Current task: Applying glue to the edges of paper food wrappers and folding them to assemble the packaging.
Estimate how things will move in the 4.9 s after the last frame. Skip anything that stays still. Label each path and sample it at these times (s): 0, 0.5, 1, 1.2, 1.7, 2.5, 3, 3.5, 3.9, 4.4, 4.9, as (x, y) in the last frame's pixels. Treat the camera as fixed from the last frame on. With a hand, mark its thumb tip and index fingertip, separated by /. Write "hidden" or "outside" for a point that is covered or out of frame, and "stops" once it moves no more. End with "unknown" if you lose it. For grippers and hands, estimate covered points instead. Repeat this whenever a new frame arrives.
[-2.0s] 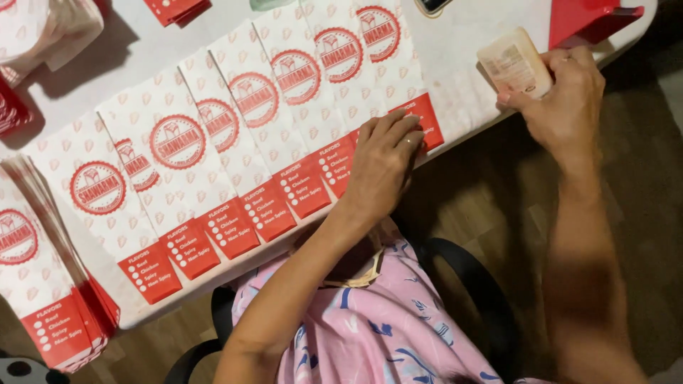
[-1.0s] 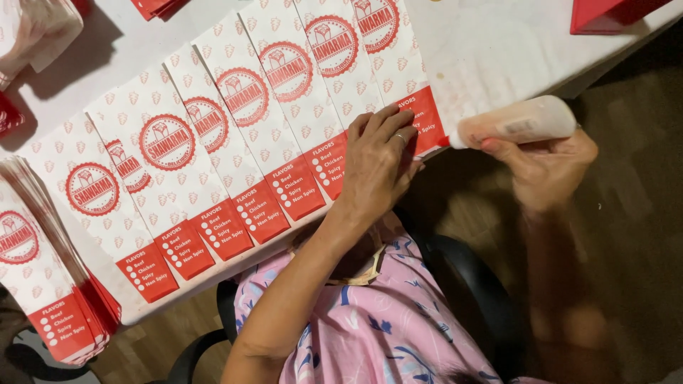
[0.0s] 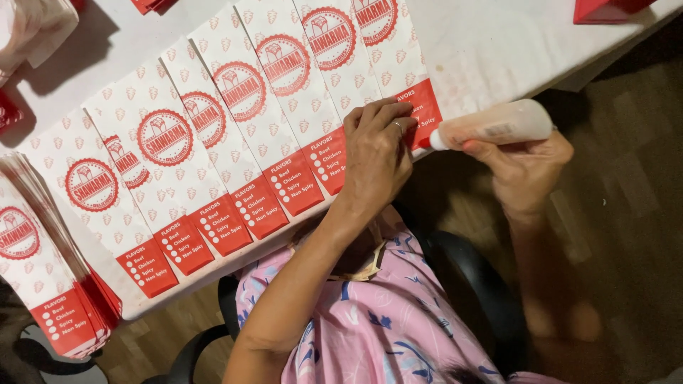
glue bottle with red nozzle: (493, 126) (485, 124) (543, 109) (529, 111) (453, 141) (447, 146) (487, 133) (416, 156) (398, 165) (404, 162) (444, 146)
left hand: (404, 132)/(414, 121) (406, 133)/(414, 122) (394, 131)/(390, 126) (380, 154)/(376, 151) (380, 185)/(376, 151) (373, 156)/(378, 151) (372, 163)/(376, 152) (336, 196)/(329, 182) (345, 201)/(330, 183) (333, 184)/(332, 183) (313, 189)/(322, 179)
right hand: (465, 135)/(486, 130) (465, 134)/(487, 124) (525, 114)/(548, 85) (508, 117)/(530, 88) (427, 159)/(444, 145) (424, 157)/(443, 146) (463, 142)/(486, 118) (395, 174)/(408, 163) (384, 188)/(397, 171) (381, 182)/(395, 170) (421, 160)/(441, 130)

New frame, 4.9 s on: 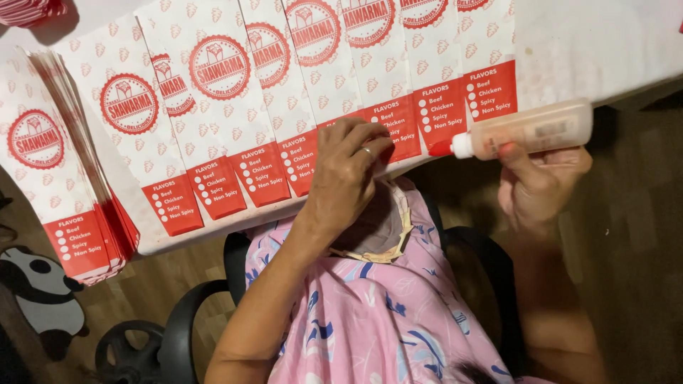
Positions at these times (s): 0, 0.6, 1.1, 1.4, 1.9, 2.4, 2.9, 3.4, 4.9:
glue bottle with red nozzle: (525, 130) (422, 151) (454, 142) (421, 151) (462, 147) (379, 163) (384, 162) (355, 169) (343, 172)
left hand: (372, 151)/(387, 141) (348, 185)/(341, 164) (353, 174)/(343, 163) (342, 166)/(344, 164) (314, 174)/(325, 160) (307, 197)/(299, 181) (309, 195)/(299, 180) (288, 185)/(298, 182) (264, 200)/(258, 195)
right hand: (497, 140)/(522, 113) (402, 174)/(414, 158) (428, 159)/(446, 143) (394, 171)/(407, 158) (437, 158)/(460, 139) (362, 186)/(374, 173) (361, 181)/(372, 167) (346, 188)/(356, 175) (332, 192)/(344, 178)

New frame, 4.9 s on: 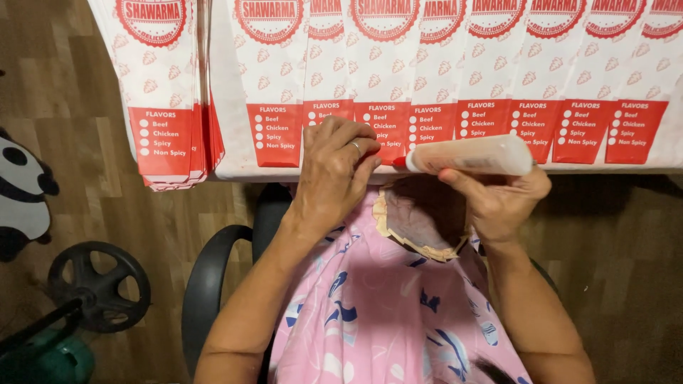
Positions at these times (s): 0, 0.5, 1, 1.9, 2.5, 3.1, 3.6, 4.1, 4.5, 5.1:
glue bottle with red nozzle: (470, 156) (483, 158) (414, 154) (404, 152) (438, 149) (331, 150) (376, 144) (320, 149) (436, 136) outside
left hand: (381, 159)/(378, 151) (361, 148)/(374, 146) (331, 168)/(323, 145) (327, 153)/(325, 149) (275, 146)/(281, 143) (275, 181)/(271, 147) (267, 160)/(264, 144) (239, 160)/(261, 141) (249, 160)/(269, 144) (492, 149)/(484, 151)
right hand: (449, 172)/(466, 162) (462, 169)/(483, 161) (391, 167)/(417, 161) (388, 169)/(404, 157) (412, 160)/(439, 143) (326, 167)/(337, 150) (355, 160)/(383, 152) (301, 167)/(331, 165) (419, 156)/(438, 144) outside

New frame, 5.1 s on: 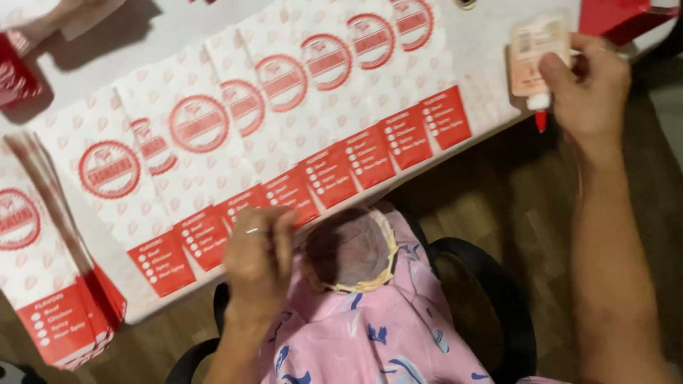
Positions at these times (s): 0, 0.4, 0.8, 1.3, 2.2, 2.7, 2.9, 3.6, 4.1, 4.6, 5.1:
glue bottle with red nozzle: (539, 62) (524, 49) stops
red and white shawarma wrapper: (424, 48) (424, 48) (404, 50) (407, 47) (411, 48) (416, 47) (414, 44) (420, 44) (425, 45) stops
left hand: (287, 216)/(286, 219) (459, 143)/(457, 131) (444, 144)/(444, 131) (448, 137)/(441, 142) (436, 140)/(433, 136) (441, 132)/(433, 127) (457, 128)/(435, 123) (449, 130)/(437, 125) (431, 148)/(439, 136) (410, 155)/(407, 150) (409, 158)/(404, 152)
right hand: (548, 58)/(558, 38) (475, 126)/(478, 110) (463, 136)/(462, 126) (466, 128)/(467, 125) (460, 123)/(473, 120) (460, 116)/(476, 114) (462, 114)/(477, 111) (455, 110)/(472, 106) (465, 112)/(466, 104) (427, 149)/(423, 138) (429, 148)/(427, 146)

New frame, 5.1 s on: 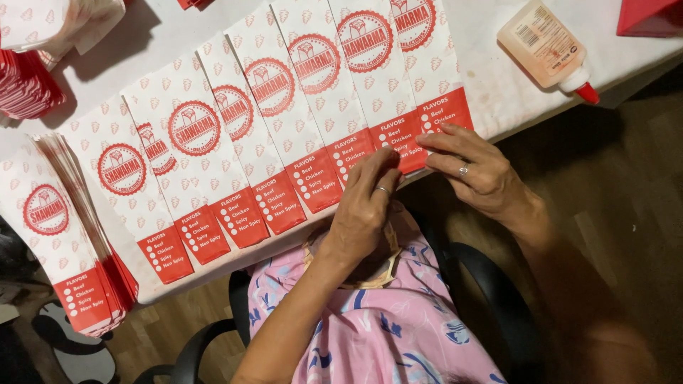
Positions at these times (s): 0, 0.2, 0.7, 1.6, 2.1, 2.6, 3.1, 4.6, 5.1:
left hand: (402, 176)/(397, 169) (400, 172)/(395, 167) (402, 168)/(391, 171) (396, 169)/(398, 162) (358, 194)/(351, 184) (357, 196)/(352, 192) (356, 186)/(348, 195) (317, 212)/(309, 203) (315, 215)/(310, 211)
right hand: (426, 164)/(424, 162) (423, 163)/(423, 160) (417, 154)/(433, 157) (420, 145)/(424, 143) (372, 188)/(363, 174) (380, 185)/(376, 181) (371, 177)/(383, 180) (327, 208)/(318, 194) (331, 207)/(332, 201)

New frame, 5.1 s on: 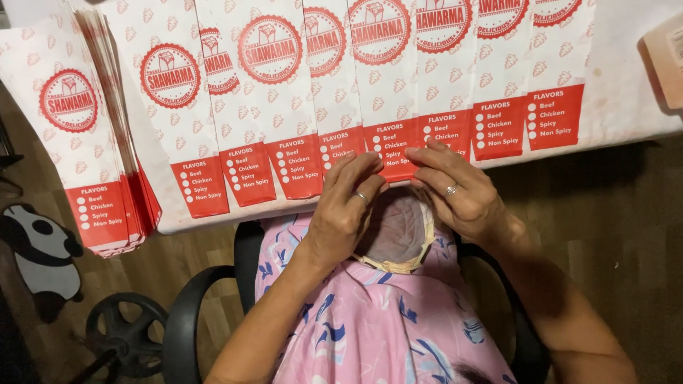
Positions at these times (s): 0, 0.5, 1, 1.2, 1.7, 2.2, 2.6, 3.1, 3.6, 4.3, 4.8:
left hand: (388, 184)/(383, 179) (386, 171)/(372, 180) (395, 168)/(377, 164) (399, 171)/(380, 164) (345, 196)/(332, 182) (339, 197)/(335, 192) (339, 184)/(332, 192) (338, 187)/(325, 181) (339, 181)/(329, 171) (290, 204)/(282, 190) (292, 202)/(284, 188)
right hand: (410, 180)/(412, 174) (403, 166)/(418, 167) (409, 161)/(416, 156) (409, 162)/(416, 158) (361, 190)/(357, 177) (362, 189)/(361, 183) (355, 180)/(365, 182) (358, 171)/(361, 166) (358, 172)/(359, 166) (322, 194)/(313, 185) (307, 203)/(306, 187)

